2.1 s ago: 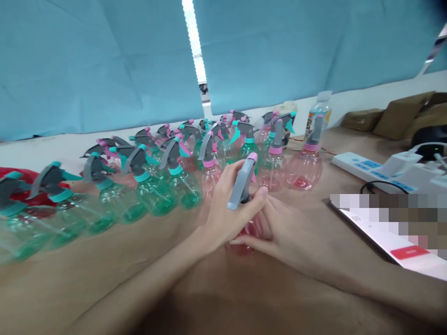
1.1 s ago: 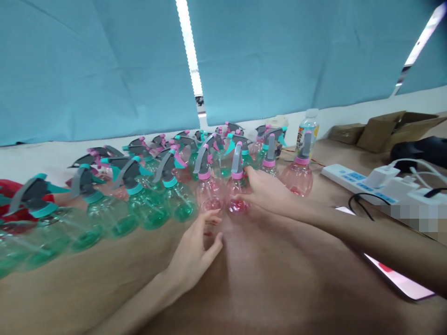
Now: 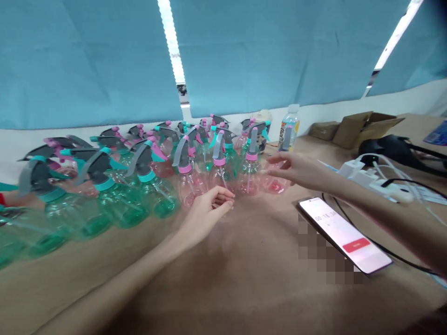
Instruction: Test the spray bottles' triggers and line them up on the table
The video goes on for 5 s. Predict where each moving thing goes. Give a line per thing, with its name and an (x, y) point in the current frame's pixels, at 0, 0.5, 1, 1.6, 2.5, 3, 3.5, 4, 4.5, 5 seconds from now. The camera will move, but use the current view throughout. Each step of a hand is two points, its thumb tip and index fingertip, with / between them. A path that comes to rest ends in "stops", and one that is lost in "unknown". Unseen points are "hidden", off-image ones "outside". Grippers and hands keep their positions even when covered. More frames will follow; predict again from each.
pink spray bottle with grey trigger: (251, 166) (251, 165) (255, 200) (174, 252) (148, 265) (155, 261) stops
left hand: (232, 203)/(235, 201) (242, 212)/(245, 210) (243, 208)/(234, 188) (186, 228)/(189, 213) (159, 241)/(170, 229) (164, 235)/(176, 220) (166, 231)/(170, 232) (169, 231)/(183, 208) (167, 232)/(181, 211) (165, 235)/(180, 215)
right hand: (264, 171)/(267, 164) (243, 169)/(250, 162) (248, 207)/(259, 191) (151, 298)/(167, 245) (219, 274)/(215, 229) (222, 272)/(215, 230) (222, 268)/(215, 230) stops

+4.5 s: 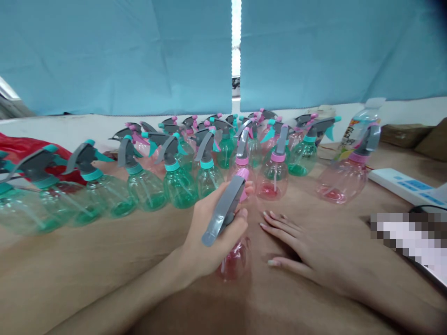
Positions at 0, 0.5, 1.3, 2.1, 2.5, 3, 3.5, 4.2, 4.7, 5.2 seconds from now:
left hand: (241, 213)/(256, 195) (240, 216)/(255, 199) (236, 221)/(245, 212) (242, 214)/(245, 202) (242, 215)/(245, 206) (241, 222)/(250, 200) (237, 224)/(250, 209) (242, 217)/(250, 199) (245, 215)/(244, 207) (247, 217)/(246, 203)

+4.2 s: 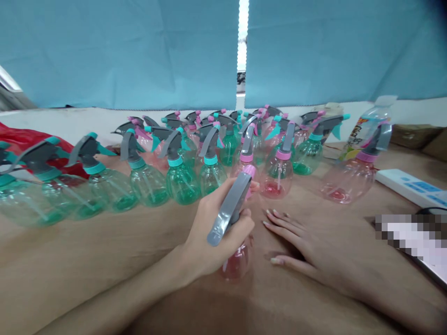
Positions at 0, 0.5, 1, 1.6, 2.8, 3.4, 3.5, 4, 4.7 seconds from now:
left hand: (247, 214)/(255, 196) (250, 212)/(249, 204) (252, 214)/(250, 200) (253, 217)/(257, 191) (243, 219)/(247, 203) (248, 215)/(254, 191) (248, 215)/(253, 193) (248, 214)/(250, 204) (247, 218)/(256, 192)

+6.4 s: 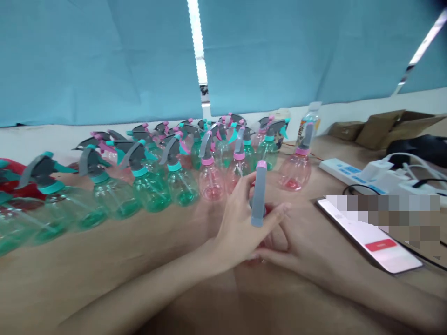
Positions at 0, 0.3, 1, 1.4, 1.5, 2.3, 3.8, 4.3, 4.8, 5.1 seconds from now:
pink spray bottle with grey trigger: (258, 220) (279, 204) (268, 165) (265, 163) (265, 162) (266, 166) stops
pink spray bottle with grey trigger: (298, 162) (298, 162) (298, 162) (298, 162) (298, 162) (294, 160) (172, 234) (171, 235) (167, 239) (167, 237)
left hand: (284, 205)/(263, 174) (304, 207)/(269, 161) (240, 201)/(237, 200) (246, 202)/(246, 202) (251, 200)/(252, 202) (274, 203)/(273, 204) (177, 210)/(184, 191) (174, 215)/(178, 208) (174, 212)/(174, 215) (175, 210)/(174, 213)

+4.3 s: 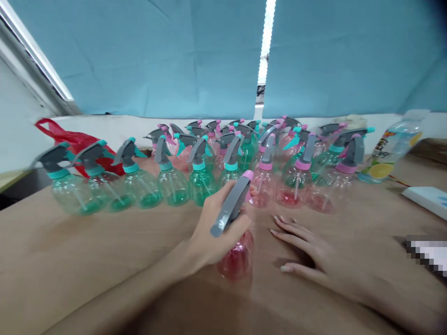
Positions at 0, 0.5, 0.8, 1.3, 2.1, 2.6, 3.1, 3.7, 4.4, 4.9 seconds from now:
pink spray bottle with grey trigger: (235, 233) (232, 235) (232, 233) (232, 231) (235, 232) (246, 231) stops
left hand: (246, 213)/(250, 206) (247, 210)/(246, 213) (249, 209)/(246, 211) (247, 209)/(244, 211) (252, 213)/(252, 198) (265, 217)/(262, 199) (257, 219)/(261, 195) (253, 222)/(254, 211) unknown

